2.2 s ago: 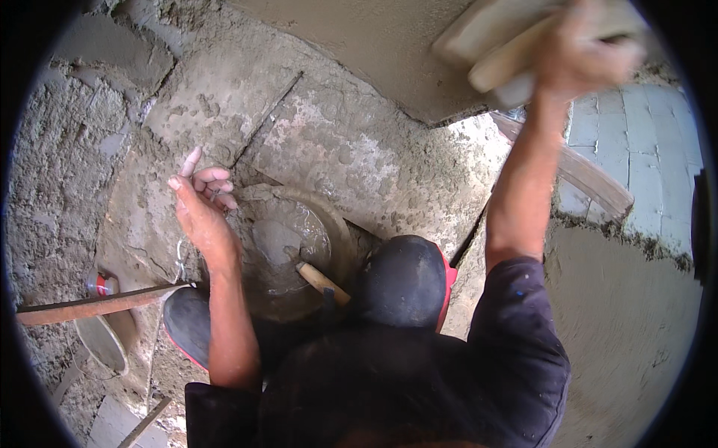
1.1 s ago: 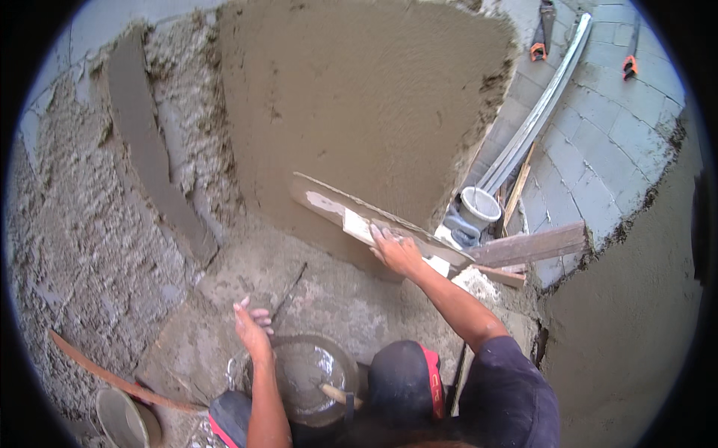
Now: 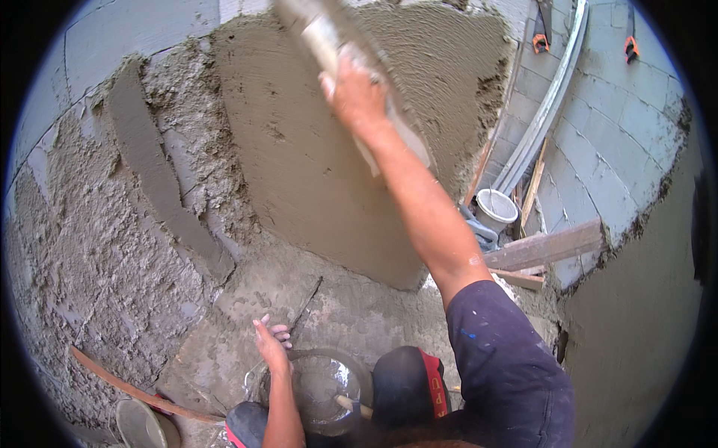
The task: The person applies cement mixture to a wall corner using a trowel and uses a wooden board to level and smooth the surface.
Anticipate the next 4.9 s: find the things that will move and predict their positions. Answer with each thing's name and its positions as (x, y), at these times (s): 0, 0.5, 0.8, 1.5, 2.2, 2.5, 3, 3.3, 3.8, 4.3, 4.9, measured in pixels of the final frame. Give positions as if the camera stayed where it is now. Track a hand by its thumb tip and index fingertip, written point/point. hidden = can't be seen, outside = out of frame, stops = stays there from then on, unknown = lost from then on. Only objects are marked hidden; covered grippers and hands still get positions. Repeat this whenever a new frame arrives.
long wooden plastering float: (350, 78) (424, 93) (382, 184) (473, 127) (361, 195) (428, 37) (498, 319) (467, 349) (443, 339) stops
large bucket of cement mix: (319, 390) (319, 390) (319, 390) (319, 390) (319, 390) (319, 390) (319, 390) (319, 390) (316, 393) (312, 397) (247, 388)
left hand: (253, 321)/(266, 317) (258, 321)/(274, 315) (244, 321)/(261, 315) (243, 321)/(261, 314) (239, 319)/(258, 311) (240, 320)/(259, 313) (223, 314)/(236, 311) (249, 331)/(236, 336) (274, 359)/(254, 364) (268, 358)/(263, 374) (202, 350)/(219, 365)
right hand: (323, 81)/(348, 53) (405, 64)/(434, 49) (386, 213)/(397, 182) (470, 147)/(493, 135) (365, 202)/(361, 177) (401, 23)/(408, 5) (498, 336)/(515, 325) (471, 351)/(482, 344) (414, 336)/(419, 335) (361, 358)/(376, 353) (302, 317)/(312, 305)

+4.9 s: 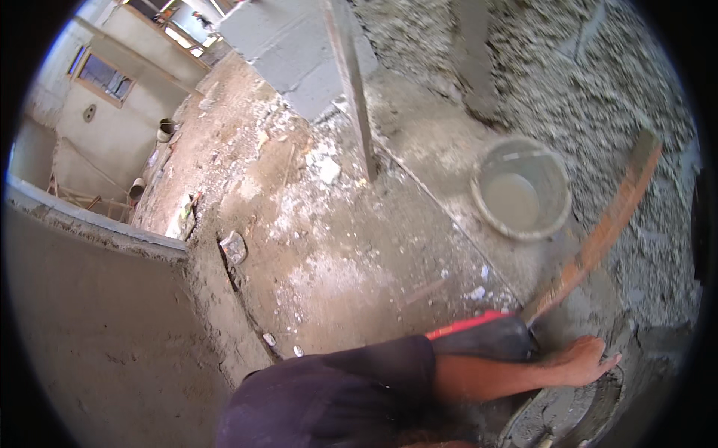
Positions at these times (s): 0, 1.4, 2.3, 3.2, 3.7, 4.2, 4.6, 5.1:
steel trowel with wooden handle: hidden (639, 386) (628, 407) (622, 410) (614, 407) (619, 412) hidden (607, 397)
large bucket of cement mix: (567, 412) (624, 397) (623, 385) (621, 401) (620, 400) (617, 389) (613, 370) (626, 404)
left hand: (614, 358)/(591, 357) (633, 306)/(614, 319) (620, 284)/(609, 286) (626, 307)/(610, 317) (633, 310)/(615, 318) (619, 282)/(607, 288) (609, 270)/(598, 272) (631, 311)/(618, 322)
right hand: (574, 420)/(574, 421) (617, 404)/(620, 404) (607, 421)/(614, 420) (601, 418)/(609, 410) (596, 425)/(602, 424) (595, 430)/(596, 430) unknown

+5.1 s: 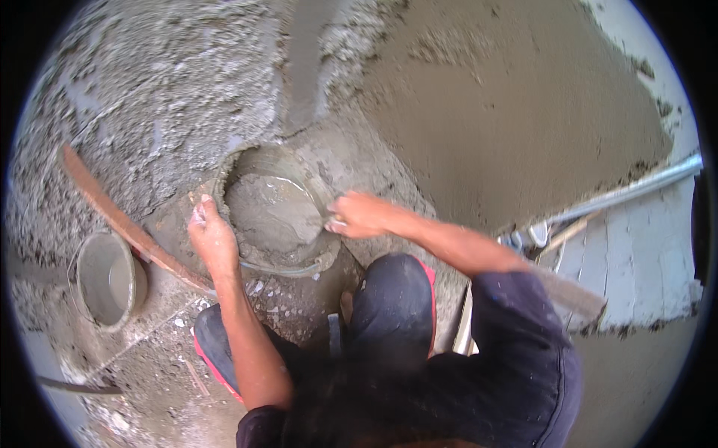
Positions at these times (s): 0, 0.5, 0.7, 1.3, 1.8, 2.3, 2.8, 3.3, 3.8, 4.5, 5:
steel trowel with wooden handle: (297, 215) (291, 206) (431, 46) (309, 216) (325, 194) (328, 183) (299, 132) (545, 155) (290, 205) (473, 33) (381, 173)
large bucket of cement mix: (276, 209) (265, 212) (274, 210) (280, 208) (276, 209) (264, 218) (265, 213) (258, 214) (268, 211) (260, 215) (291, 216)
left hand: (205, 193)/(220, 204) (193, 200)/(208, 207) (197, 198)/(210, 203) (204, 192)/(219, 206) (197, 196)/(211, 203) (196, 195)/(210, 208) (187, 200)/(201, 207) (186, 206)/(199, 206) (192, 199)/(202, 199) (188, 203)/(201, 206) (218, 201)/(224, 199)
right hand: (334, 229)/(337, 216) (362, 206)/(363, 192) (477, 54)/(473, 64) (334, 228)/(343, 219) (368, 206)/(387, 191) (359, 198)/(373, 190) (385, 138)/(390, 134) (551, 183)/(544, 190) (328, 220)/(336, 212) (557, 91)/(538, 102) (423, 194)/(432, 177)

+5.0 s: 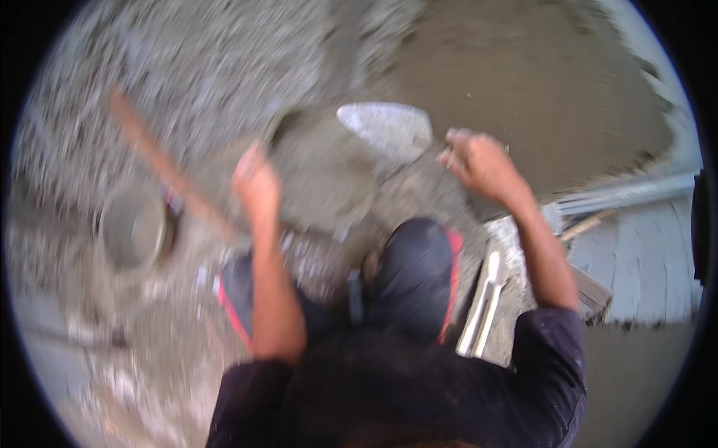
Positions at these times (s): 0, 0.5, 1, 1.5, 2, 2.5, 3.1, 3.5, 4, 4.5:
long wooden plastering float: (482, 302) (482, 302) (482, 302) (482, 302) (482, 302) (482, 302) (485, 298) (487, 301) (435, 308) (481, 281)
steel trowel with wooden handle: (404, 137) (334, 193) (296, 200) (652, 185) (492, 265) (275, 221) (286, 187) stops
large bucket of cement mix: (317, 170) (300, 167) (263, 184) stops
left hand: (247, 152)/(251, 153) (232, 149)/(246, 166) (173, 253)/(170, 252) (236, 402)/(238, 414) (305, 424)/(281, 403) (372, 439)/(313, 410) (363, 423)/(314, 383) (367, 428)/(306, 380) (457, 262)/(451, 238) (498, 237)/(503, 223)
right hand: (447, 154)/(455, 139) (356, 189)/(366, 181) (349, 158)/(358, 150) (687, 185)/(682, 200) (607, 309)/(594, 297) (380, 202)/(377, 219) (518, 354)/(515, 356) (511, 363)/(507, 361) (463, 325)/(470, 329) (481, 311)/(492, 315)

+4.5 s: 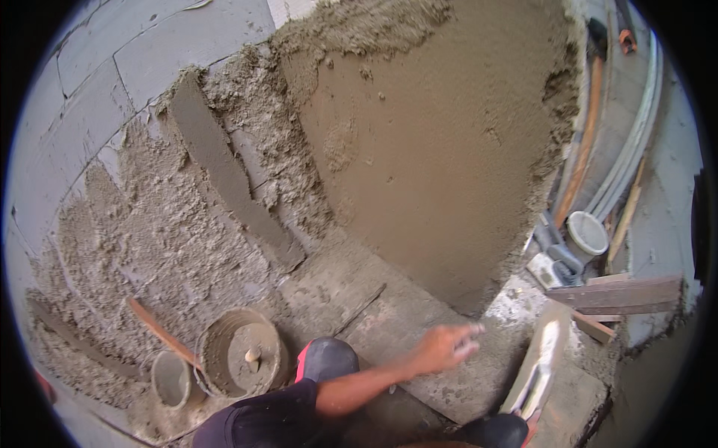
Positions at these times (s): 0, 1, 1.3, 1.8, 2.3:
long wooden plastering float: (538, 364) (553, 87) (474, 99) (500, 79) (452, 158)
left hand: (475, 343)/(480, 324) (399, 251)/(398, 240) (398, 248)/(397, 238) (401, 250)/(400, 241) (393, 245)/(393, 237)
right hand: (523, 408)/(544, 404) (496, 86)/(528, 68) (417, 98)/(444, 66) (437, 79)/(469, 46) (420, 189)/(428, 152)

